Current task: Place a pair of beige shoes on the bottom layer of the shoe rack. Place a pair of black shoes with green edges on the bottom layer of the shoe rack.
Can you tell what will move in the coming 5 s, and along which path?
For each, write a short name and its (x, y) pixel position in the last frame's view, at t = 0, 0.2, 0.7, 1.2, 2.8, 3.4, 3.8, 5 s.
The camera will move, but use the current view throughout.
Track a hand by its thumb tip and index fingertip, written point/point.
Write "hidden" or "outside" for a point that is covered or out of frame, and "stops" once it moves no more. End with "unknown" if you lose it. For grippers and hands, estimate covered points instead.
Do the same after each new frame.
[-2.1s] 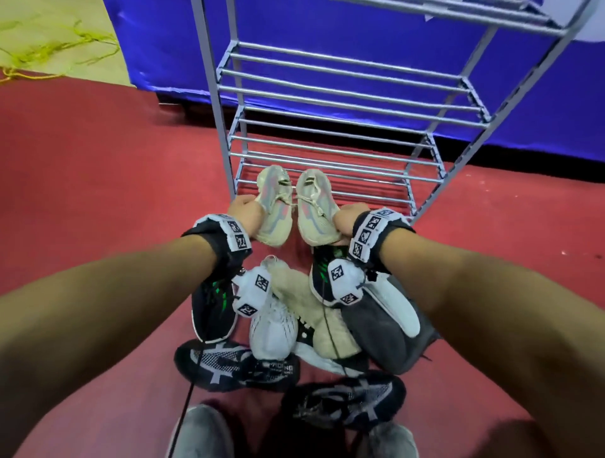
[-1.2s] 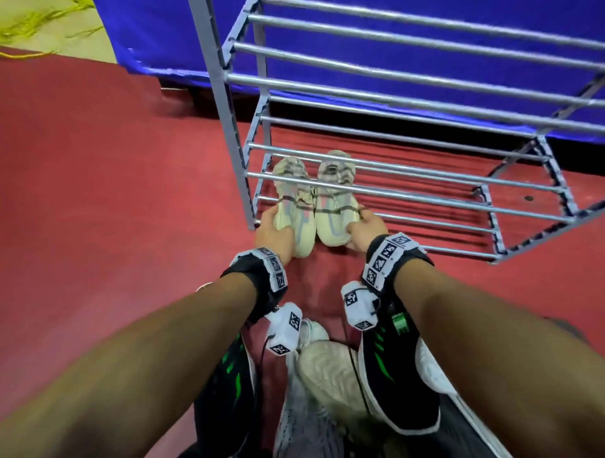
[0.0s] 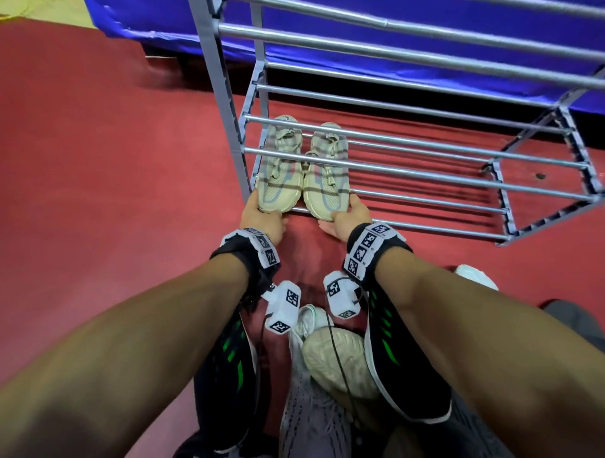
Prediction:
black sneaker with green stripes: (228, 382) (228, 382) (228, 382) (228, 382) (260, 343) (305, 269) (372, 267) (397, 223)
black sneaker with green stripes: (402, 359) (402, 359) (402, 359) (402, 359) (355, 308) (378, 259) (420, 251) (463, 227)
left hand: (279, 214)/(270, 193) (279, 211)/(259, 191) (302, 224)/(263, 201) (344, 267)/(351, 264) (269, 360)/(240, 288) (290, 262)/(299, 242) (355, 248)/(350, 233) (410, 294)/(380, 247)
right hand: (333, 216)/(334, 193) (334, 215)/(339, 197) (338, 217)/(354, 198) (369, 272)/(367, 258) (353, 318)/(371, 263) (385, 257)/(384, 243) (423, 244)/(418, 242) (460, 266)/(462, 248)

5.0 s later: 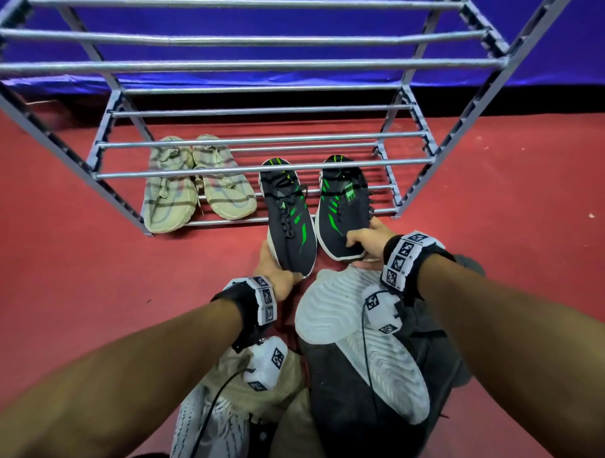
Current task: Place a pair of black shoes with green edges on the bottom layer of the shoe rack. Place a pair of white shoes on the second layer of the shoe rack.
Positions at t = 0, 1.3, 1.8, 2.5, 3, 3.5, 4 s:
beige sneaker with pastel stripes: (223, 179) (223, 179) (223, 179) (219, 178) (193, 210) stops
black sneaker with green stripes: (288, 217) (322, 171) (322, 173) stops
black sneaker with green stripes: (342, 208) (369, 174) (371, 174) (368, 179) stops
plain white sneaker: (333, 302) (333, 302) (333, 302) (333, 302) (333, 302) (333, 302) (351, 287)
left hand: (308, 281)/(280, 243) (321, 219)/(305, 195) (317, 211)/(300, 194) (233, 210)/(227, 201) (218, 226)/(217, 225) (205, 328)/(204, 322) (219, 360)/(198, 349)
right hand: (346, 244)/(350, 228) (386, 218)/(392, 194) (369, 216)/(401, 197) (289, 247)/(286, 231) (269, 261)/(270, 258) (222, 386)/(225, 342) (283, 353)/(286, 302)

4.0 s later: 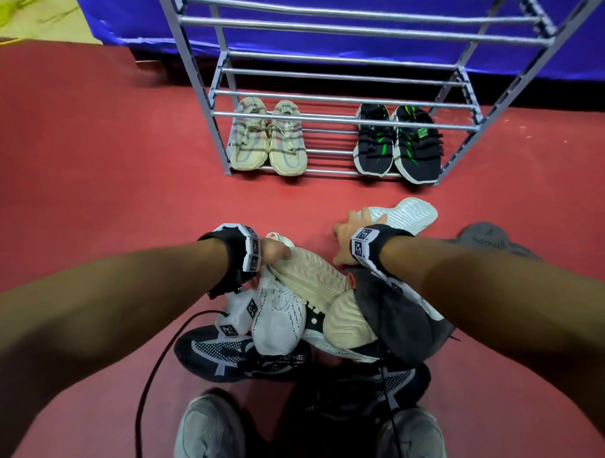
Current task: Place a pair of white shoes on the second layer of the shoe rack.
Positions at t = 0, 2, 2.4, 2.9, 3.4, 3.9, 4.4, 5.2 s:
plain white sneaker: (397, 218) (306, 237) (305, 238) (303, 237) (285, 227) (255, 161) (247, 95) (245, 95)
plain white sneaker: (416, 297) hidden (356, 214) (342, 232) (343, 226) (326, 163) (298, 104) (295, 106)
left hand: (290, 257)/(270, 254) (289, 249)/(288, 231) (288, 247)/(287, 228) (286, 248)/(290, 225) (260, 226)/(271, 202) (220, 178)/(237, 143) (223, 115)/(223, 88) (248, 135)/(232, 105)

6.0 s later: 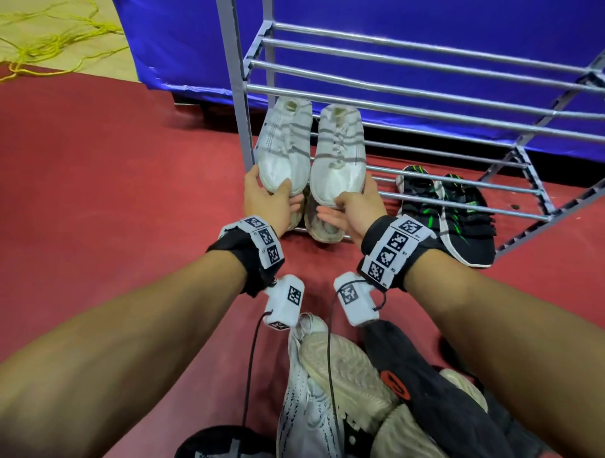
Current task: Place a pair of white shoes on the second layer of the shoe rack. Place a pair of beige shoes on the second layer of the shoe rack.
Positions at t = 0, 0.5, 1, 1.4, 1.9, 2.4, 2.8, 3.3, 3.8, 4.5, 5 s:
beige sneaker with lime accent: (345, 376) (345, 376) (345, 376) (345, 376) (345, 376) (345, 376) (345, 376) (338, 368) (347, 337) (357, 290) (352, 303)
beige sneaker with lime accent: (411, 432) (411, 432) (411, 432) (411, 432) (411, 432) (411, 432) (411, 432) (409, 450) (399, 379) (396, 328) (406, 310)
left hand: (286, 181)/(265, 166) (282, 174)/(273, 155) (287, 175)/(273, 159) (289, 179)/(273, 158) (289, 183)/(268, 165) (304, 254)/(298, 246) (334, 331)/(328, 332) (324, 398)/(336, 342) (353, 338)/(329, 334) (344, 296)/(343, 276) (336, 303)/(329, 251)
right hand: (339, 205)/(351, 173) (344, 194)/(352, 162) (339, 191)/(355, 169) (334, 191)/(346, 173) (336, 195)/(352, 178) (327, 271)/(330, 264) (345, 354)/(345, 348) outside/(374, 413) (399, 408)/(381, 357) (411, 319)/(414, 302) (431, 303)/(440, 279)

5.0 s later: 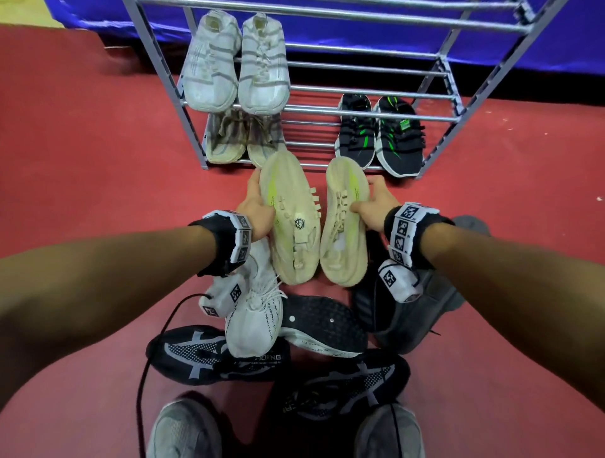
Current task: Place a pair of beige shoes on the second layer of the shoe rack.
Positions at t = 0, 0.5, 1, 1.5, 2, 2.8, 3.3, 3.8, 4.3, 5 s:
beige sneaker with lime accent: (291, 217) (294, 245) (293, 245) (311, 183) (334, 90) (364, 98) (382, 61) (398, 75) stops
beige sneaker with lime accent: (344, 222) (334, 238) (332, 239) (355, 180) (407, 95) (406, 95) (429, 69) (441, 78) stops
left hand: (268, 213)/(260, 169) (303, 244)/(264, 204) (314, 270)/(261, 208) (295, 214)/(284, 147) (324, 83)/(313, 77) (370, 118)/(338, 106) (382, 104)/(358, 74) (404, 103)/(376, 87) (403, 106)/(383, 92) (393, 114)/(372, 98)
right hand: (354, 205)/(364, 185) (334, 251)/(357, 200) (318, 275)/(346, 216) (358, 210)/(380, 163) (417, 114)/(431, 82) (411, 116)/(412, 114) (417, 106)/(432, 92) (436, 106)/(448, 103) (439, 111)/(450, 101) (433, 106)/(463, 111)

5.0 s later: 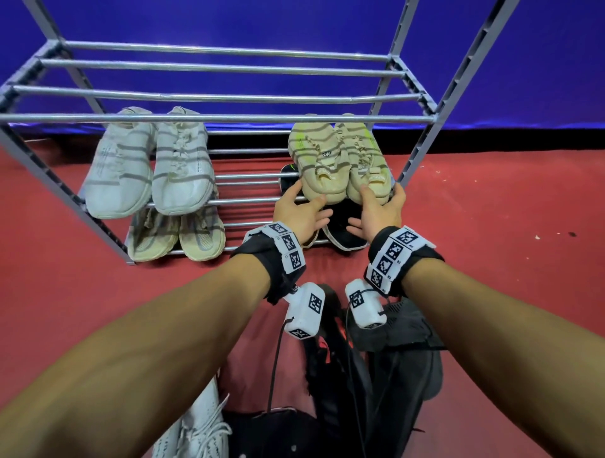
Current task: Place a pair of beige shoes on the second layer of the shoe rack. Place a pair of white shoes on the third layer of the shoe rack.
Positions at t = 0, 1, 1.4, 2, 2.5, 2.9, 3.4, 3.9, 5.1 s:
white knit sneaker with black dashes: (197, 425) (197, 425) (197, 425) (203, 412) (186, 355) (204, 393) (209, 390) (210, 387) (31, 165)
white knit sneaker with black dashes: (274, 434) (274, 434) (274, 434) (289, 449) (281, 361) (278, 366) (281, 363) (256, 361) (207, 152)
left hand: (324, 197)/(302, 180) (221, 352)/(223, 343) (199, 367)/(191, 359) (185, 418)/(189, 344) (167, 352)/(156, 297) (191, 399)/(168, 324) (204, 441)/(174, 340) (194, 444)/(176, 350) outside
right hand: (363, 185)/(394, 184) (225, 353)/(235, 349) (217, 398)/(234, 388) outside/(226, 398) (266, 355)/(268, 349) (278, 387)/(270, 337) (270, 362)/(267, 334) (257, 409)/(249, 369) (217, 226)/(200, 163)

